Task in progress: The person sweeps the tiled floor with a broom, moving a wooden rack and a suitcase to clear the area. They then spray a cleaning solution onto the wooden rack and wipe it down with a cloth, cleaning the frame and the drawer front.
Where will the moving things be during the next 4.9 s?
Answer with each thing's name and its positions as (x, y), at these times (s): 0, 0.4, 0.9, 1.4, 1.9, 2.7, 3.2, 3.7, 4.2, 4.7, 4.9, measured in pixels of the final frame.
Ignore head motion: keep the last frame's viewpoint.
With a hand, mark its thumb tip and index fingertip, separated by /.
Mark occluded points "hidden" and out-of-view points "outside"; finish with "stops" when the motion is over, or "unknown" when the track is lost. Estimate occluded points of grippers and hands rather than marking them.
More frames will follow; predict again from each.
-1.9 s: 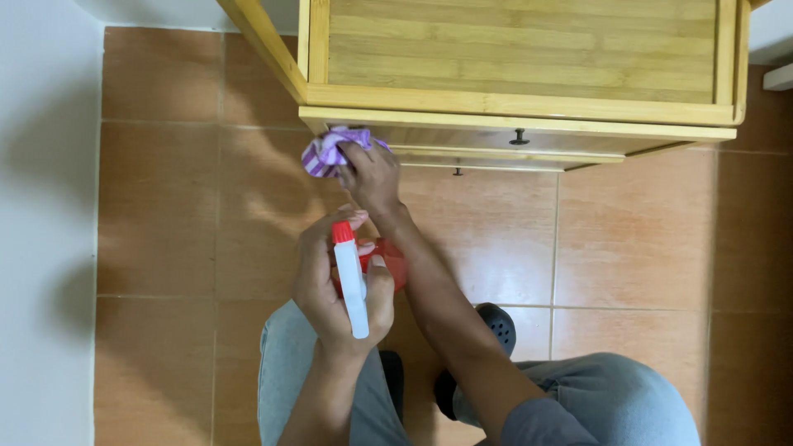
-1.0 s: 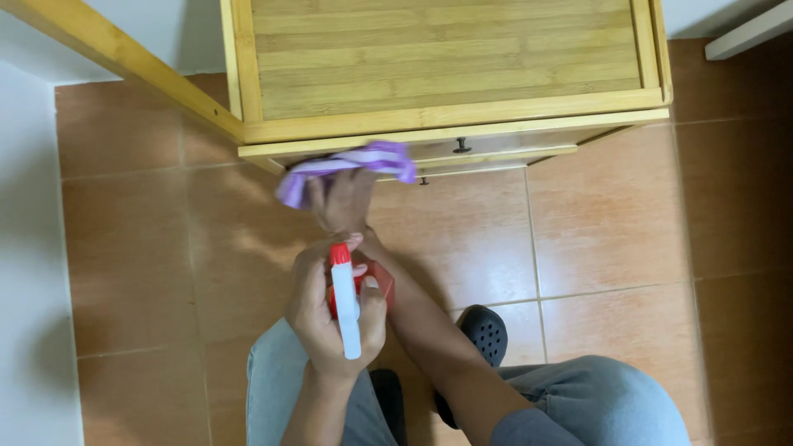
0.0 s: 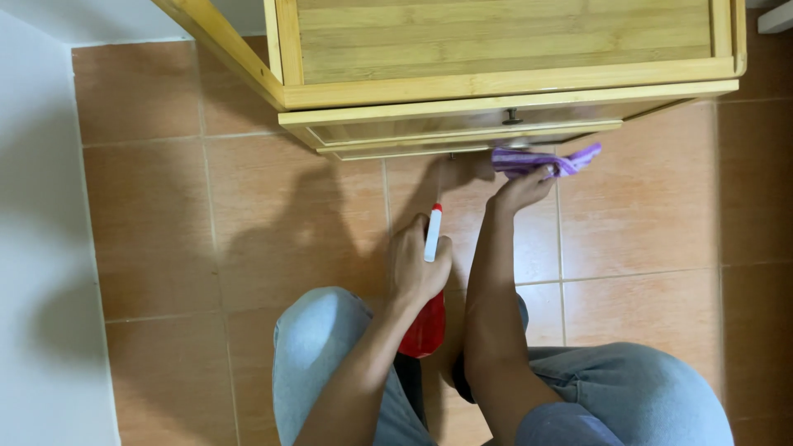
red spray bottle with white trigger head: (426, 285) (411, 285) (369, 290) (390, 277) (389, 268) (403, 271) (389, 273) (389, 279) (394, 270) (384, 280) (387, 273)
purple and white striped cloth: (543, 160) (516, 148) (325, 164) (451, 153) (447, 154) (533, 141) (351, 157) (522, 137) (437, 156) (413, 164) (414, 164)
left hand: (439, 240)/(434, 232) (421, 241)/(415, 238) (382, 265)/(368, 247) (400, 265)/(391, 242) (394, 253)/(387, 226) (412, 257)/(409, 229) (403, 267)/(398, 230) (398, 270)/(394, 237) (403, 260)/(398, 235) (394, 268)/(390, 234) (397, 270)/(394, 236)
right hand: (555, 168)/(547, 161) (505, 143)/(500, 134) (324, 164)/(333, 154) (485, 139)/(481, 129) (481, 137)/(466, 125) (560, 145)/(539, 120) (415, 149)/(373, 129) (579, 151)/(552, 103) (458, 154)/(421, 149) (471, 177)/(429, 145) (471, 167)/(437, 145)

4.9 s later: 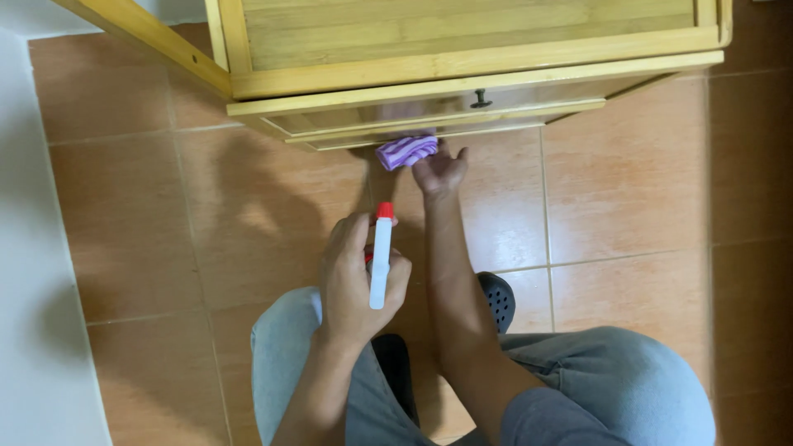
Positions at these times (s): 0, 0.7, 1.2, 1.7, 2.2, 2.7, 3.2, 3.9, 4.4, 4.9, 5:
red spray bottle with white trigger head: (379, 260) (395, 259) (431, 240) (574, 228) (765, 144) outside outside outside (606, 277) (506, 295) (492, 285)
purple and white striped cloth: (406, 151) (536, 130) (711, 25) (645, 122) (579, 128) outside outside outside outside (610, 126) (648, 109)
left hand: (389, 257)/(384, 224) (406, 247)/(403, 212) (440, 228)/(443, 196) (587, 211)/(584, 194) outside outside outside outside (598, 243)/(621, 182) (490, 267)/(490, 212) (474, 261)/(471, 208)
right hand: (464, 152)/(429, 130) (598, 120)/(583, 83) outside (713, 3)/(657, 6) (608, 68)/(579, 73) outside outside outside outside (639, 61)/(612, 78) (675, 37)/(640, 57)

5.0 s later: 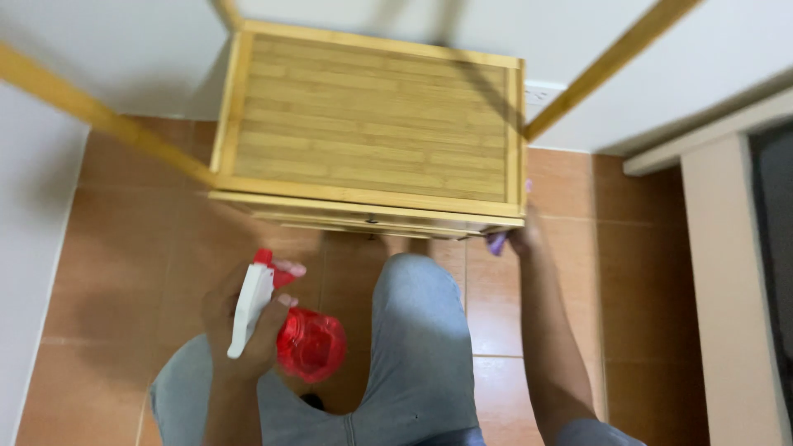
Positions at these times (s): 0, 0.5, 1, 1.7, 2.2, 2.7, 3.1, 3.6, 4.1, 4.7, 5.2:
red spray bottle with white trigger head: (285, 320) (176, 345) (128, 307) (125, 308) (148, 295) (162, 285) (163, 305) (133, 305) (183, 314) (256, 257) (257, 251)
purple and white striped cloth: (499, 238) (560, 186) (450, 169) (217, 130) (248, 125) (253, 175) (219, 222) (109, 260) (168, 238) (257, 189) (251, 184)
left hand: (277, 302)/(283, 269) (166, 316)/(161, 286) (137, 277)/(140, 263) (136, 289)/(134, 272) (157, 275)/(161, 246) (174, 263)/(176, 236) (171, 276)/(178, 245) (89, 353)/(88, 263) (131, 234)/(133, 216) (252, 182)/(262, 167) (248, 172)/(257, 153)
right hand: (513, 194)/(495, 202) (539, 180)/(544, 170) (459, 190)/(454, 192) (219, 118)/(224, 115) (246, 161)/(250, 142) (260, 208)/(255, 192) (231, 257)/(229, 244) (152, 362)/(170, 276) (164, 286)/(190, 257) (242, 245)/(265, 205) (247, 236)/(264, 199)

